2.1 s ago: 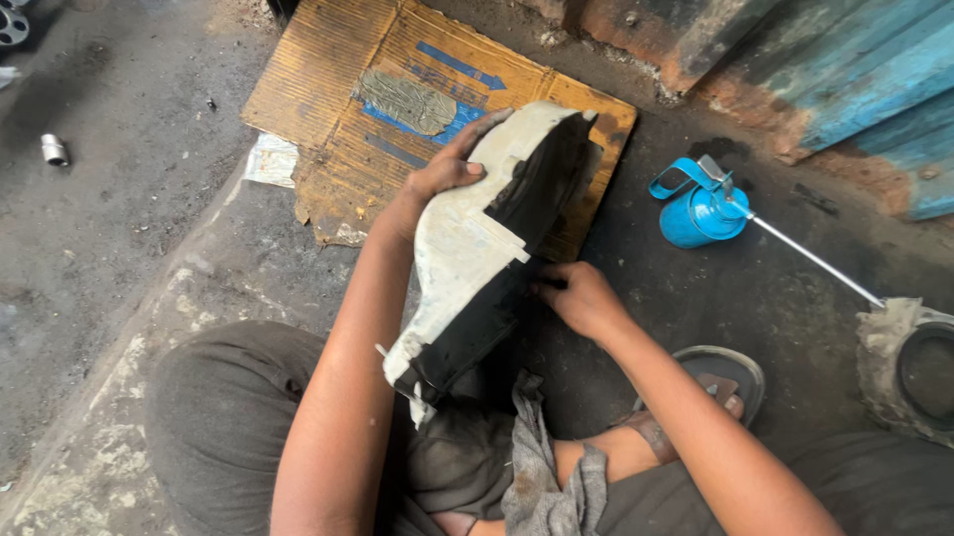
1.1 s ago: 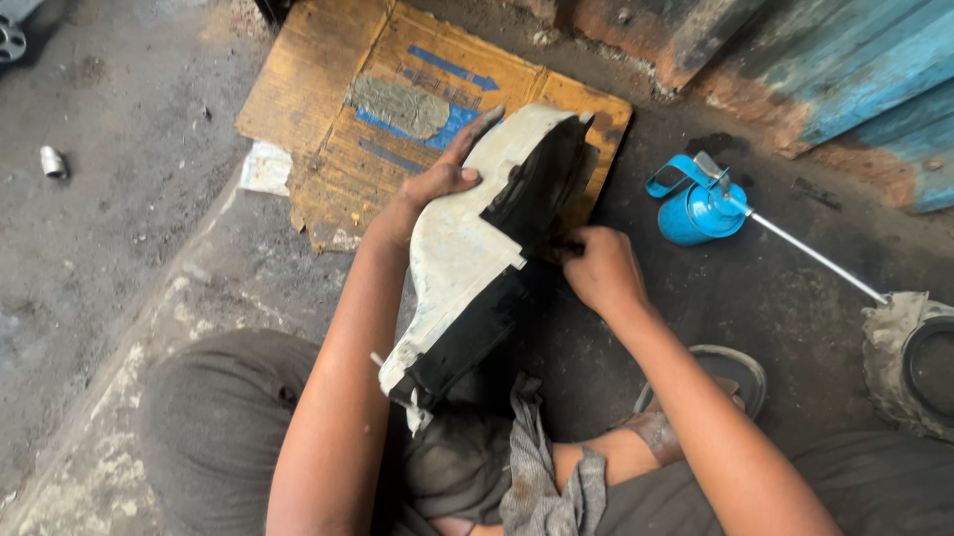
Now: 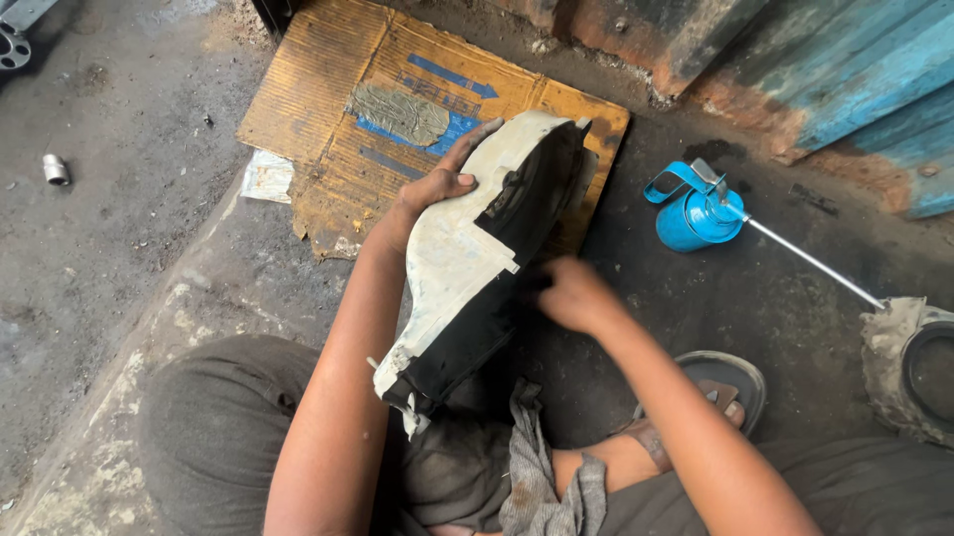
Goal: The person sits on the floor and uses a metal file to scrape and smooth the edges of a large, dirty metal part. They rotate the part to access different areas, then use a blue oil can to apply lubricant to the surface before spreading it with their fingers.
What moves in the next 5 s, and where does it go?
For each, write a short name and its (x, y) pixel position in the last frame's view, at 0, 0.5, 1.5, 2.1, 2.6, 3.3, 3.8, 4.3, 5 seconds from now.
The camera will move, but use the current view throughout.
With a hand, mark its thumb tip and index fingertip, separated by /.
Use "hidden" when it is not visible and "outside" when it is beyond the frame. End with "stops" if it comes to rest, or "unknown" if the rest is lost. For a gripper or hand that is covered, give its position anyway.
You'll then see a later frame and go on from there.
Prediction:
flat metal file: (537, 281) (536, 283) (536, 285) (565, 254) (543, 292) (557, 275) (563, 283) (597, 250) (572, 270)
right hand: (533, 294)/(529, 279) (569, 273)/(573, 258) (547, 285)/(546, 266) (558, 266)/(565, 253) (535, 299)/(539, 286) (545, 287)/(552, 273) (559, 283)/(561, 272) (579, 267)/(582, 262) (564, 269)/(572, 259)

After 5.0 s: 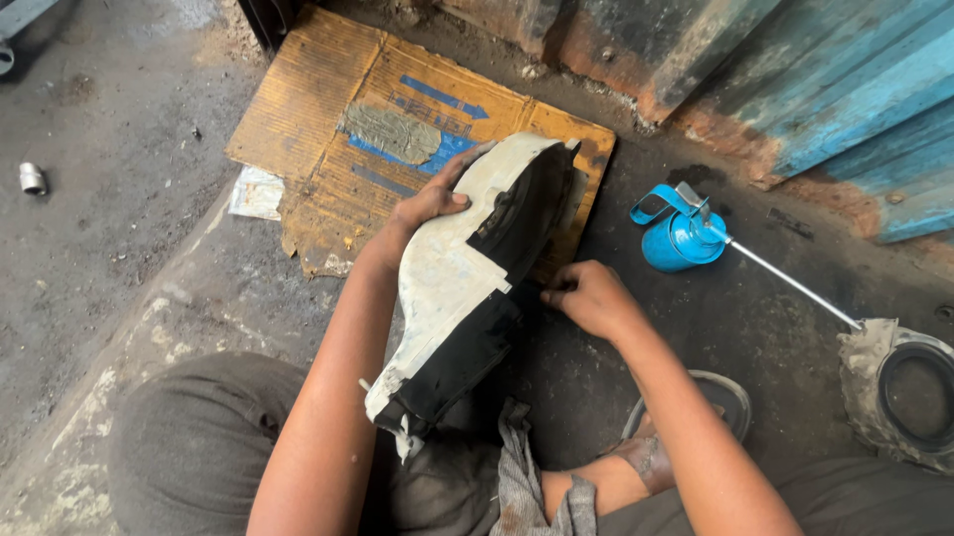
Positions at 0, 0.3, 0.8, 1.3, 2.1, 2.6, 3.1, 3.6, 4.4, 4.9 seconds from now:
flat metal file: (558, 287) (540, 307) (552, 277) hidden hidden (569, 245) (570, 249) (577, 251) (584, 225) (588, 210)
left hand: (464, 204)/(488, 147) (466, 204)/(485, 147) (461, 205)/(482, 148) (456, 202)/(484, 149) (466, 205)/(491, 138) (462, 205)/(486, 142) (469, 209)/(491, 143) (469, 210)/(492, 143) (482, 222)/(518, 153) (481, 217)/(511, 152)
right hand: (550, 286)/(557, 277) (535, 304)/(539, 290) (542, 290)/(548, 275) (537, 298)/(534, 284) (527, 302)/(525, 289) (561, 259)/(566, 242) (565, 261)/(569, 241) (566, 260)/(570, 245) (588, 234)/(590, 214) (594, 226)/(597, 208)

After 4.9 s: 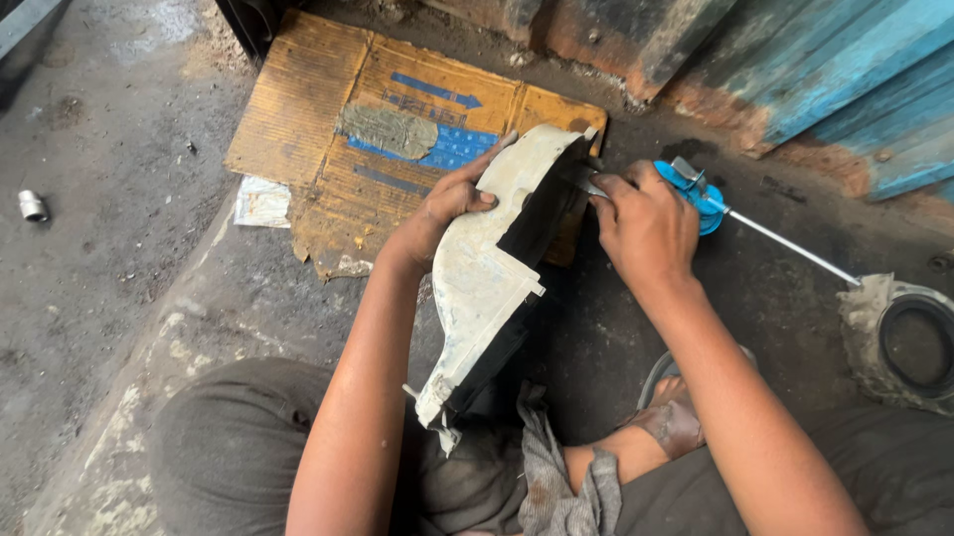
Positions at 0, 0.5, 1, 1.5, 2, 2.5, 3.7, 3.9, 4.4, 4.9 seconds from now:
dirty off-white fan cover: (492, 270) (494, 266) (490, 267) (472, 269) (449, 198) (445, 196) (569, 307) (554, 267) (540, 194) (515, 193)
flat metal file: (592, 189) (587, 192) (573, 206) (559, 219) (545, 231) (550, 241) (679, 164) (690, 158) (653, 180) (676, 195)
left hand: (488, 205)/(511, 137) (492, 205)/(519, 136) (490, 203)/(512, 132) (447, 171)/(472, 98) (325, 140)/(363, 56) (349, 138)/(379, 72) (560, 407)/(582, 135) (587, 287)/(500, 45) (525, 138)/(480, 34) (413, 122)/(388, 88)
right hand: (599, 205)/(601, 187) (593, 216)/(593, 210) (584, 229)/(575, 207) (577, 245)/(581, 233) (533, 250)/(529, 245) (536, 250)/(534, 244) (662, 183)/(652, 179) (672, 176)/(658, 174) (648, 217)/(620, 214) (656, 185)/(653, 182)

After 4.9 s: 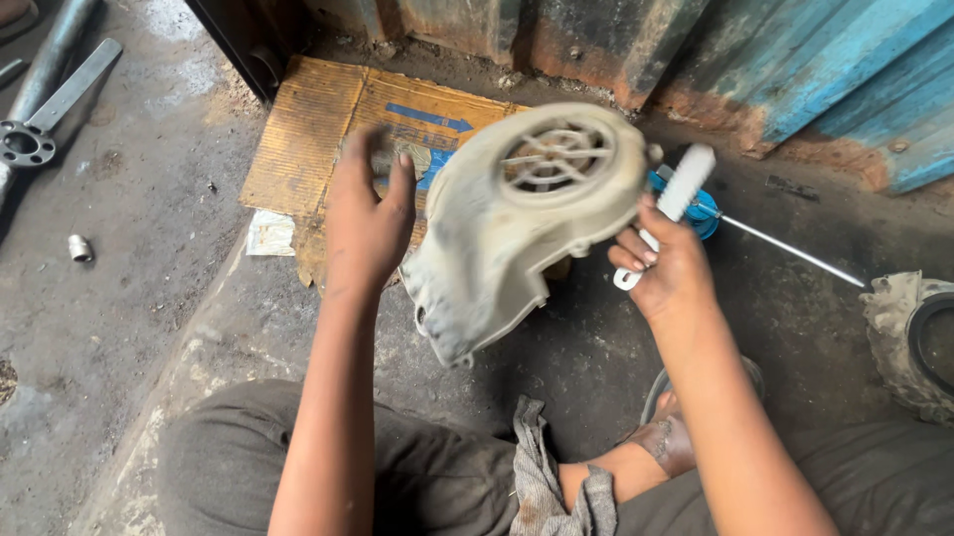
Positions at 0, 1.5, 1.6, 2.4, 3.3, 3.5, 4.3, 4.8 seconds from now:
dirty off-white fan cover: (510, 220) (406, 235) (404, 235) (405, 242) (402, 238) (401, 234) (412, 238) (414, 237)
flat metal file: (668, 211) (546, 290) (552, 274) (562, 233) (531, 268) (530, 265) (557, 263) (540, 285)
left hand: (403, 164)/(381, 136) (439, 204)/(394, 160) (436, 203)/(392, 159) (436, 205)/(393, 164) (434, 211)/(392, 169) (436, 211)/(395, 170) (444, 207)/(402, 162) (442, 206)/(403, 161)
right hand: (647, 203)/(644, 201) (538, 302)/(543, 308) (546, 286)/(547, 290) (546, 246)/(544, 255) (548, 265)/(547, 266) (549, 270)/(546, 272) (573, 271)/(563, 257) (544, 296)/(538, 270)

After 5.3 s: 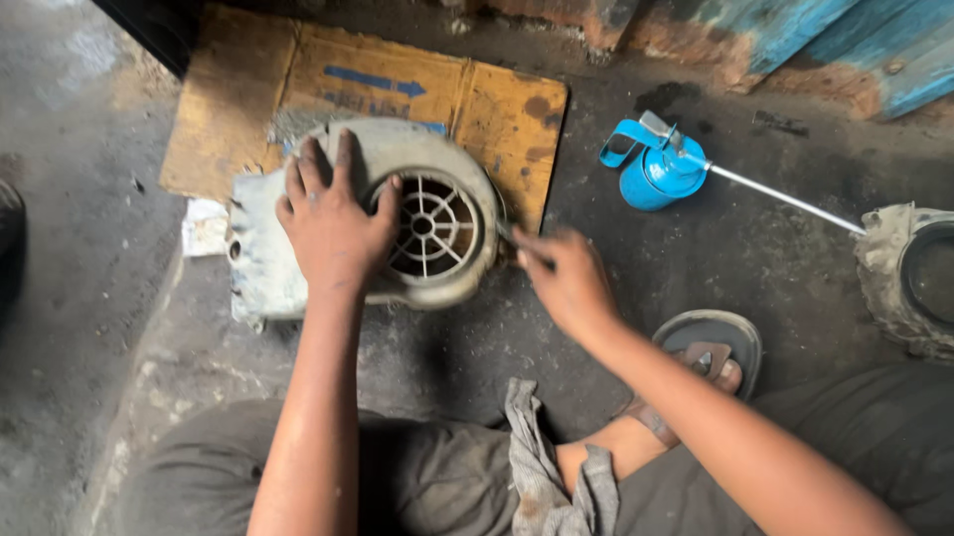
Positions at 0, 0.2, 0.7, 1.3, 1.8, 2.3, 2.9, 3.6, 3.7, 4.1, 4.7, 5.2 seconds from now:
flat metal file: (520, 246) (521, 256) (517, 281) (499, 300) (499, 284) (504, 262) (511, 194) (505, 228) (500, 197) (502, 196) (512, 257) (490, 284)
right hand: (520, 264)/(515, 237) (519, 264)/(515, 242) (508, 291)/(507, 266) (497, 309)/(501, 282) (498, 304)/(500, 276) (497, 271)/(504, 242) (521, 211)/(511, 186) (512, 224)/(510, 221) (505, 188)/(508, 191) (512, 203)/(519, 205) (512, 262)/(506, 268) (502, 276)/(499, 286)

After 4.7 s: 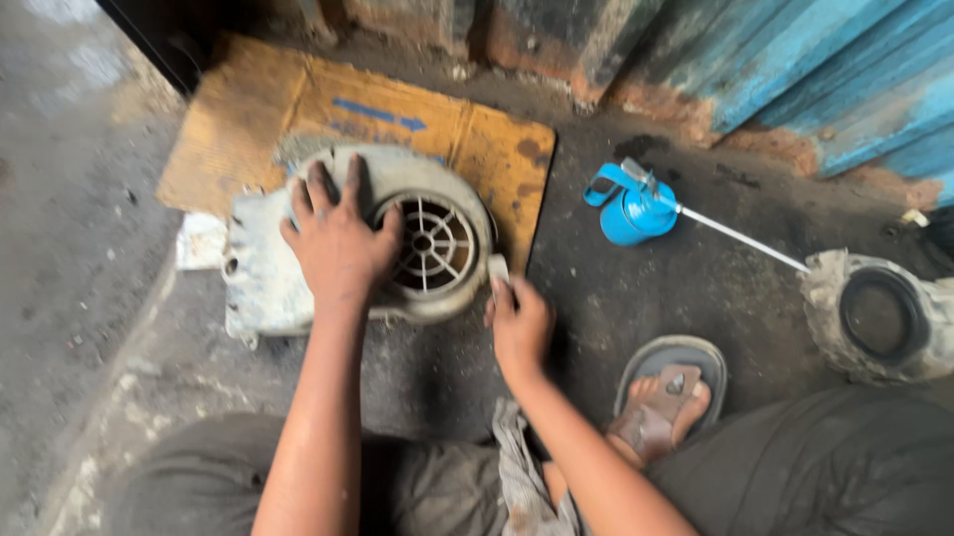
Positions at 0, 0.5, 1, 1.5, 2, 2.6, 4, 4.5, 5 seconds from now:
flat metal file: (499, 277) (480, 300) (490, 298) (494, 293) (473, 302) (552, 270) (511, 294) (504, 296) (497, 300)
right hand: (499, 281)/(493, 287) (491, 293)/(488, 303) (488, 299)/(489, 307) (479, 302)/(477, 306) (479, 303)/(475, 311) (546, 276)/(546, 262) (502, 302)/(500, 290) (499, 310)/(495, 297) (500, 309)/(493, 303)

